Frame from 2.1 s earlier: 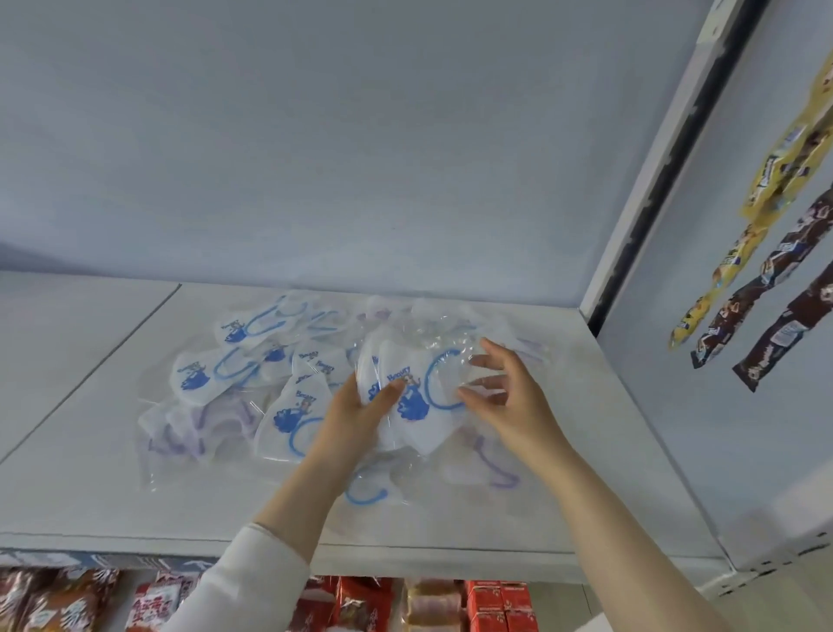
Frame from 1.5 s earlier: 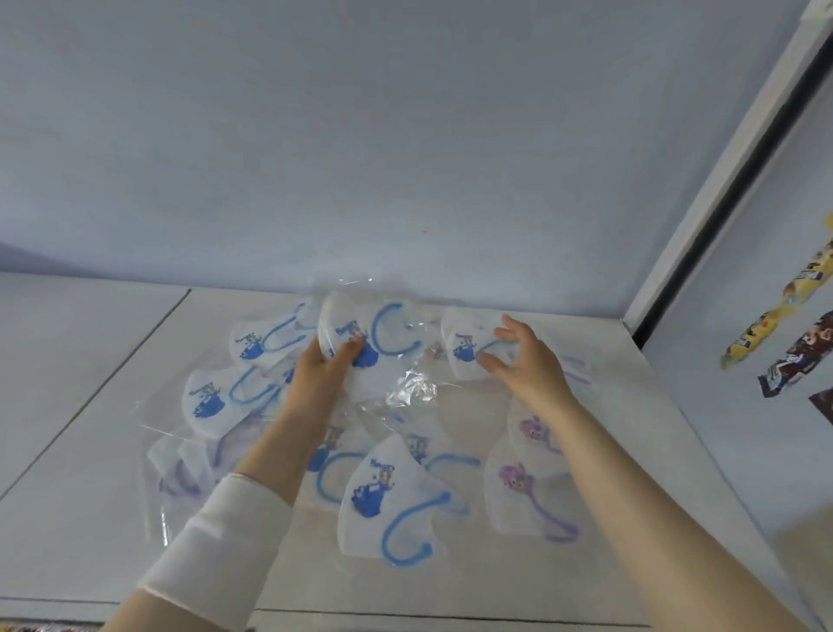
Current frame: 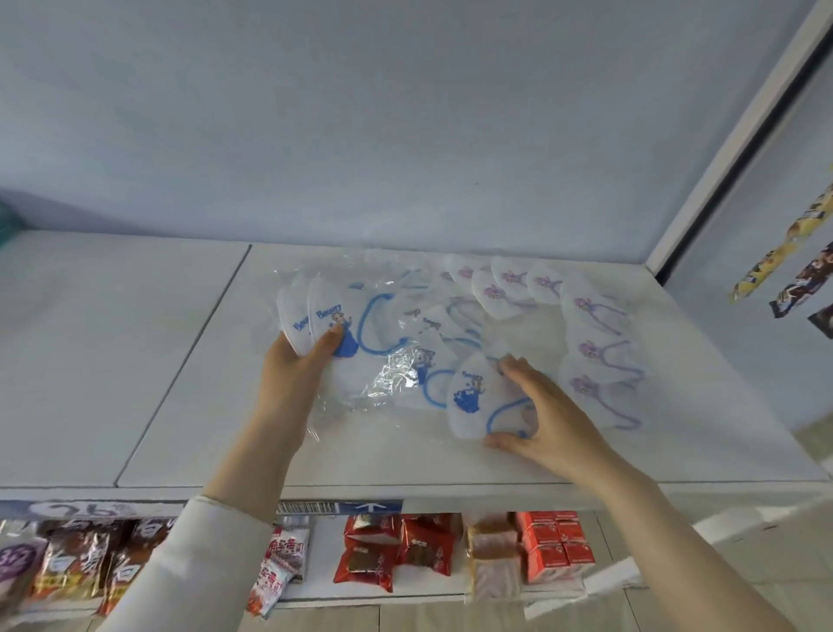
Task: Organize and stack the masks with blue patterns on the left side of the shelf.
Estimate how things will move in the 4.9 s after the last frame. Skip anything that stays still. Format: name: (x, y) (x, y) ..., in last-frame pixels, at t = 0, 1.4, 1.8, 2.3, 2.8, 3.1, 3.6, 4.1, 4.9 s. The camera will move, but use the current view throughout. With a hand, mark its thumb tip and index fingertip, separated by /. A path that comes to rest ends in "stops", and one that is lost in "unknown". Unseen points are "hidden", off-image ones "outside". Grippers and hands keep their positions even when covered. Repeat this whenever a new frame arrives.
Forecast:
stack of blue-patterned masks: (341, 326) (331, 365) (416, 371) (367, 352) (398, 371) (419, 376) (467, 370) (479, 373) (210, 293)
blue-patterned mask: (427, 374) (433, 343) hidden hidden hidden hidden hidden hidden hidden
blue-patterned mask: (500, 381) (500, 381) (500, 381) (495, 380) (532, 356) hidden hidden hidden hidden
left hand: (340, 322)/(342, 318) (328, 346)/(326, 343) (417, 355)/(409, 346) (356, 337)/(350, 331) (386, 354)/(377, 347) (404, 363)/(410, 351) (458, 392)/(433, 337) (471, 379)/(436, 332) (189, 267)/(187, 277)
right hand: (477, 441)/(493, 359) (478, 366)/(481, 343) (472, 411)/(474, 339) (502, 409)/(503, 375) (573, 368)/(559, 356) (452, 424)/(439, 396) (496, 389)/(512, 344) (491, 389)/(517, 343) (237, 296)/(248, 305)

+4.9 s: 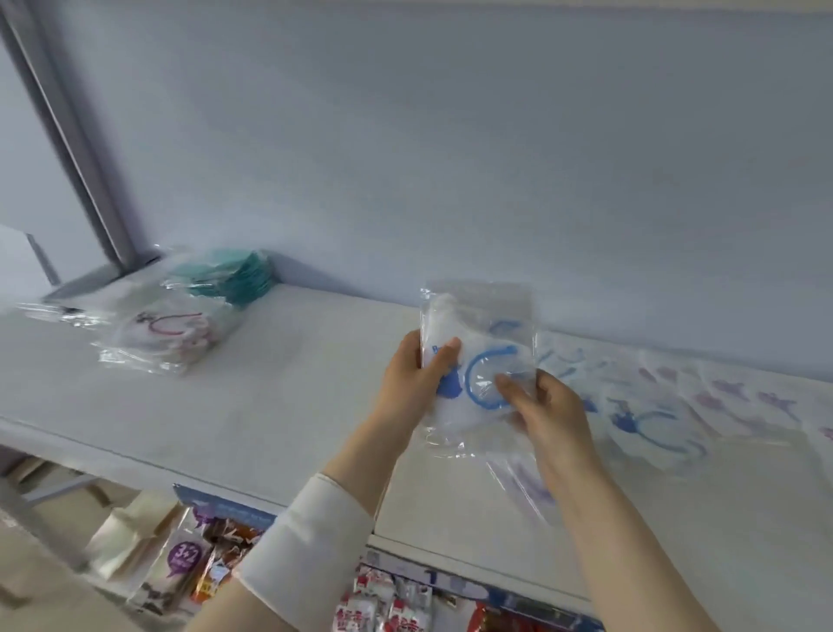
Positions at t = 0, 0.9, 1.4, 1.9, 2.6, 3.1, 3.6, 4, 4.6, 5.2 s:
stack of blue-patterned masks: (478, 369) (291, 287) (298, 297) (304, 302) stops
bunch of blue-patterned masks: hidden hidden hidden hidden hidden (646, 429) (646, 430) (644, 400) (422, 381) (468, 366)
left hand: (459, 343)/(451, 350) (270, 285)/(267, 292) (279, 284)/(277, 285) (290, 276)/(301, 263) (518, 362)/(530, 322) (634, 389)/(634, 346) (628, 387)/(594, 350) (626, 389)/(637, 393) (408, 372)/(409, 370) (452, 361)/(449, 351)
right hand: (491, 374)/(495, 382) (315, 303)/(327, 308) (317, 306)/(334, 320) (336, 289)/(364, 295) (565, 381)/(598, 350) (696, 426)/(728, 407) (653, 427)/(673, 414) (673, 396)/(689, 398) (528, 410)/(551, 365) (550, 365)/(573, 354)

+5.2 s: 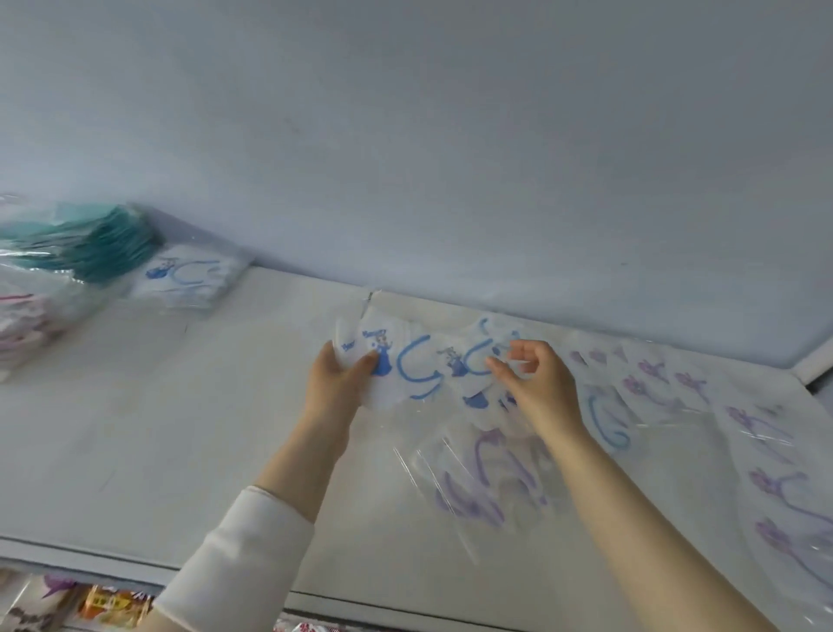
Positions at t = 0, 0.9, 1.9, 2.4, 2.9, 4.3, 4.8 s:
bunch of blue-patterned masks: (394, 361) (429, 336) (430, 335) (394, 339) (441, 342) (441, 364) (413, 380)
blue-patterned mask: hidden hidden (501, 348) (491, 344) (545, 314) hidden hidden
blue-patterned mask: hidden hidden hidden (575, 423) (575, 423) (544, 428) (579, 389)
left hand: (376, 355)/(373, 344) (418, 326)/(417, 316) (421, 323)/(414, 312) (386, 327)/(379, 322) (431, 325)/(429, 320) (438, 367)/(439, 359) (416, 377)/(408, 366)
right hand: (484, 357)/(509, 342) (462, 328)/(483, 294) (502, 320)/(507, 322) (489, 353)/(529, 311) (562, 303)/(573, 303) (551, 428)/(537, 401) (572, 386)/(583, 346)

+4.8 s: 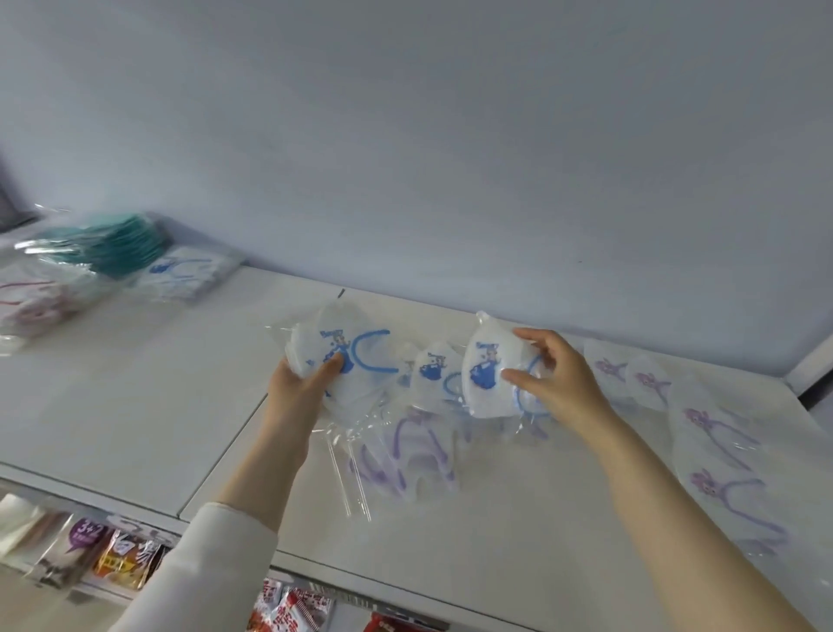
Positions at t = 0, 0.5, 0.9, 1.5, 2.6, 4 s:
bunch of blue-patterned masks: (341, 358) (352, 359) (328, 356) (317, 341) (296, 346) (480, 349)
blue-patterned mask: hidden hidden (436, 401) (495, 329) hidden hidden
left hand: (341, 355)/(337, 345) (354, 355)/(349, 349) (326, 350)/(324, 343) (315, 334)/(312, 328) (294, 338)/(286, 329) (476, 363)/(459, 328)
right hand: (499, 372)/(510, 334) (452, 379)/(476, 332) (465, 377)/(484, 327) (523, 321)/(529, 295) (450, 364)/(464, 315) (510, 331)/(519, 303)

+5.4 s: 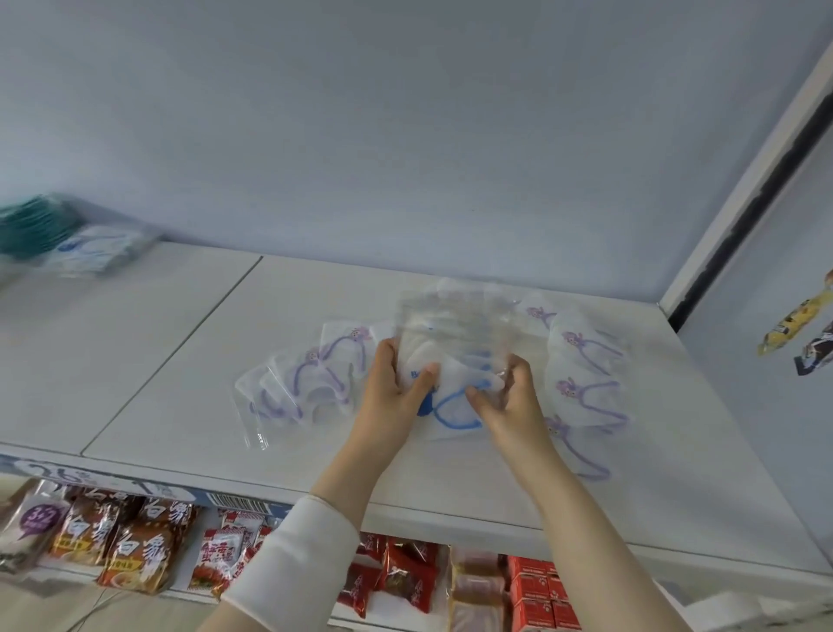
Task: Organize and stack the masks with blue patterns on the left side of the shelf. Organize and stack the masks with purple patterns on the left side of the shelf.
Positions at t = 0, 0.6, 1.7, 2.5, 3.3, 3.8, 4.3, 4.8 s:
bunch of blue-patterned masks: (450, 369) (157, 316) (77, 233) (86, 239) stops
stack of purple-patterned masks: (579, 447) (579, 447) (579, 447) (579, 447) (579, 447) (579, 447) (553, 445) (511, 407)
left hand: (431, 363)/(422, 350) (141, 286)/(128, 292) (82, 200)/(79, 201) (98, 183)/(113, 156) (481, 359)/(490, 327) (539, 384)/(532, 348) (563, 427)/(525, 410) (520, 405)/(518, 402)
right hand: (462, 384)/(482, 351) (202, 335)/(212, 337) (110, 249)/(123, 254) (158, 228)/(196, 227) (555, 397)/(604, 373) (592, 417)/(613, 373) (601, 409)/(624, 380) (545, 416)/(572, 363)

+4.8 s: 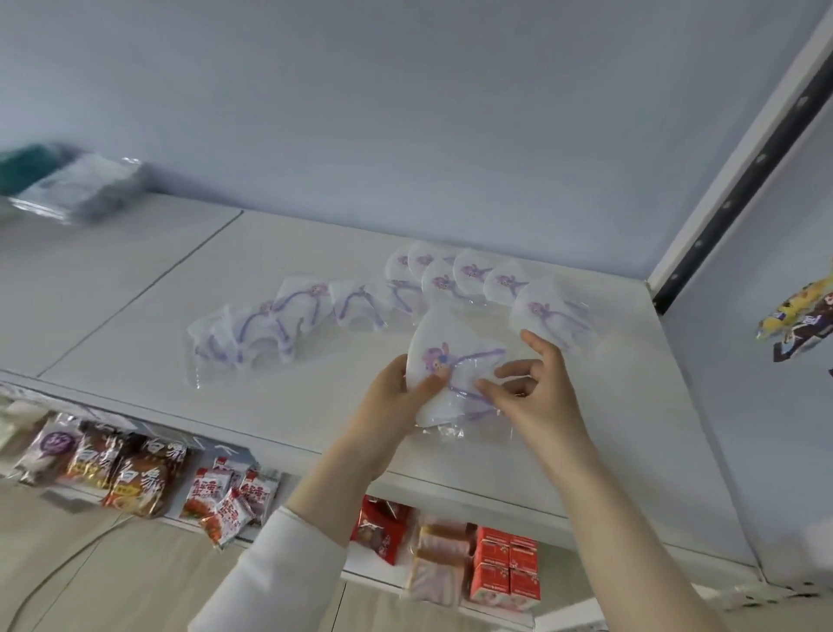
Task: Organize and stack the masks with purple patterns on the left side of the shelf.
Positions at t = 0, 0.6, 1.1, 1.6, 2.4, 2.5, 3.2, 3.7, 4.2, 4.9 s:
stack of purple-patterned masks: (453, 371) (142, 285) (149, 273) (152, 298) (213, 297) (220, 304) (193, 287) (204, 320) (247, 330) (273, 295)
small bunch of purple-patterned masks: (241, 336) (241, 336) (241, 330) (217, 290) hidden hidden hidden hidden hidden hidden
left hand: (444, 365)/(449, 364) (131, 284)/(131, 273) (137, 267)/(143, 261) (133, 290)/(141, 279) (183, 291)/(189, 263) (184, 304)/(192, 270) (189, 275)/(183, 276) (187, 281)/(200, 300) (222, 311)/(248, 307) (231, 290)/(235, 262)
right hand: (474, 380)/(514, 329) (229, 338)/(306, 336) (213, 340)/(253, 321) (225, 310)/(238, 296) (204, 302)/(239, 263) (216, 314)/(246, 275) (303, 317)/(335, 308) (260, 321)/(259, 308) (276, 291)/(290, 275) (308, 292)/(316, 283)

